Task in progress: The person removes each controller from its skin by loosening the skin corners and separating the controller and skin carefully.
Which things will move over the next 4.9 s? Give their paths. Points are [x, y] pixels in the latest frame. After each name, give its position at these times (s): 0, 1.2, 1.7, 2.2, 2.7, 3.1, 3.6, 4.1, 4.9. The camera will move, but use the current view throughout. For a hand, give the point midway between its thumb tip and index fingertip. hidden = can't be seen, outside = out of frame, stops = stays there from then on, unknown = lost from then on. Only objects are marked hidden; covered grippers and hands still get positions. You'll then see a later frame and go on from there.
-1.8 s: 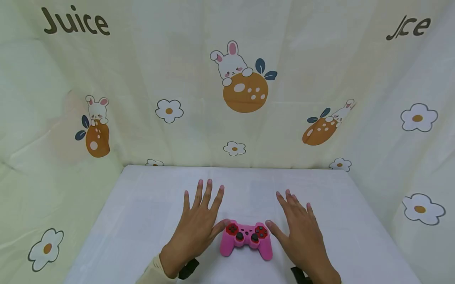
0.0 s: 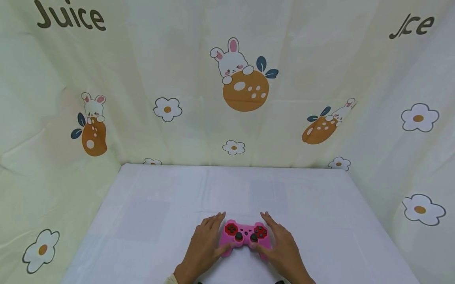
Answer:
pink silicone controller skin: [246, 236] [246, 236] [243, 232] [244, 234] [244, 236] [245, 238] [244, 238] [242, 240] [242, 247]
left hand: [237, 225] [238, 228] [235, 225] [236, 226] [237, 225] [241, 227] [242, 228] [238, 229] [244, 238]
right hand: [262, 225] [262, 230] [262, 227] [262, 229] [260, 228] [261, 229] [262, 230] [259, 231] [254, 237]

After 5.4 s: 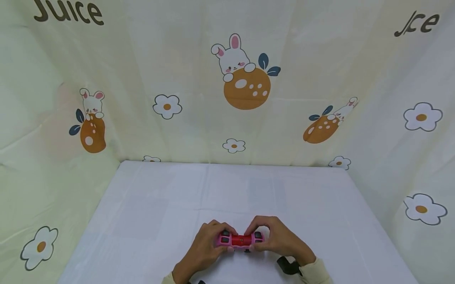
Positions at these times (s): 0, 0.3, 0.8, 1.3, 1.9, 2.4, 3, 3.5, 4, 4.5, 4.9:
right hand: [254, 237] [257, 238] [259, 241] [263, 242] [262, 240] [263, 243] [267, 240] [268, 239] [269, 246] stops

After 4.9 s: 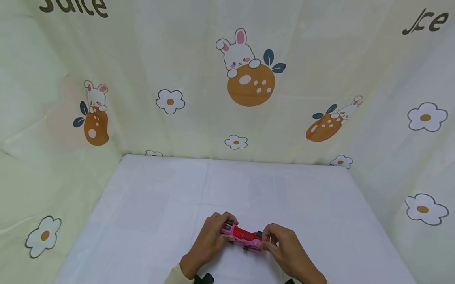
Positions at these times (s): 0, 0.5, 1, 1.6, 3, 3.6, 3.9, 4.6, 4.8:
left hand: [242, 226] [245, 226] [247, 227] [248, 227] [243, 226] [236, 225] [236, 232] [232, 236] [232, 237]
right hand: [268, 240] [270, 241] [258, 227] [256, 234] stops

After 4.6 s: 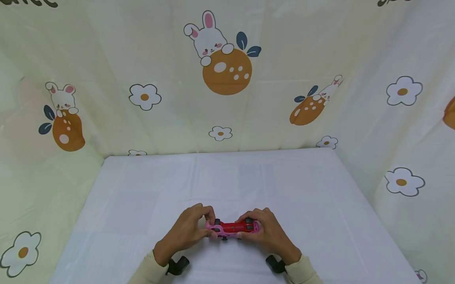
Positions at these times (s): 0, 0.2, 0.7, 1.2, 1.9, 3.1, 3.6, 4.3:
red game controller: [233, 228] [234, 228] [233, 229] [233, 226] [231, 216] stops
pink silicone controller skin: [231, 234] [232, 235] [232, 236] [231, 233] [231, 222] stops
left hand: [221, 229] [221, 230] [222, 235] [220, 229] [224, 217] stops
right hand: [243, 226] [243, 226] [244, 226] [244, 223] [248, 207] [253, 209] stops

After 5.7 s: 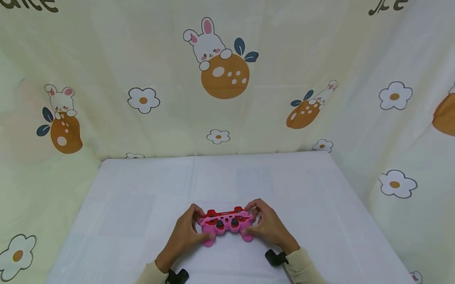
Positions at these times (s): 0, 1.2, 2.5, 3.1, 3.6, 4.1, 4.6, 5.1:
pink silicone controller skin: [227, 223] [228, 225] [229, 223] [228, 224] [228, 226] [227, 225] [216, 226] [216, 226]
left hand: [218, 222] [218, 226] [239, 217] [239, 219] [239, 220] [232, 220] [228, 221] [228, 220]
right hand: [250, 218] [254, 222] [239, 214] [239, 213] [240, 224] [239, 222] [227, 220] [228, 217]

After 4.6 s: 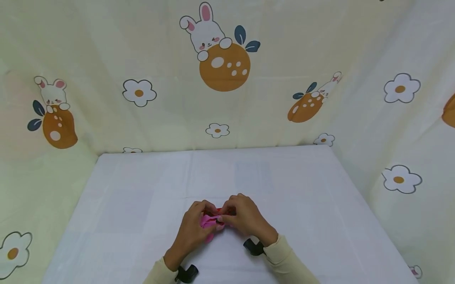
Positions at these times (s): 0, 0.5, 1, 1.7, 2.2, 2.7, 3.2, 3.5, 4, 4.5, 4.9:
pink silicone controller skin: [215, 222] [215, 222] [216, 225] [219, 225] [227, 223] [227, 223] [227, 223] [227, 224] [226, 221] [225, 213] [226, 213]
left hand: [227, 216] [227, 216] [226, 215] [225, 216] [219, 218] [218, 218] [220, 220] [219, 220] [218, 222] [214, 215] [215, 215]
right hand: [227, 215] [227, 212] [227, 221] [228, 220] [247, 214] [252, 219] [253, 219] [252, 220] [252, 221] [252, 215] [253, 216]

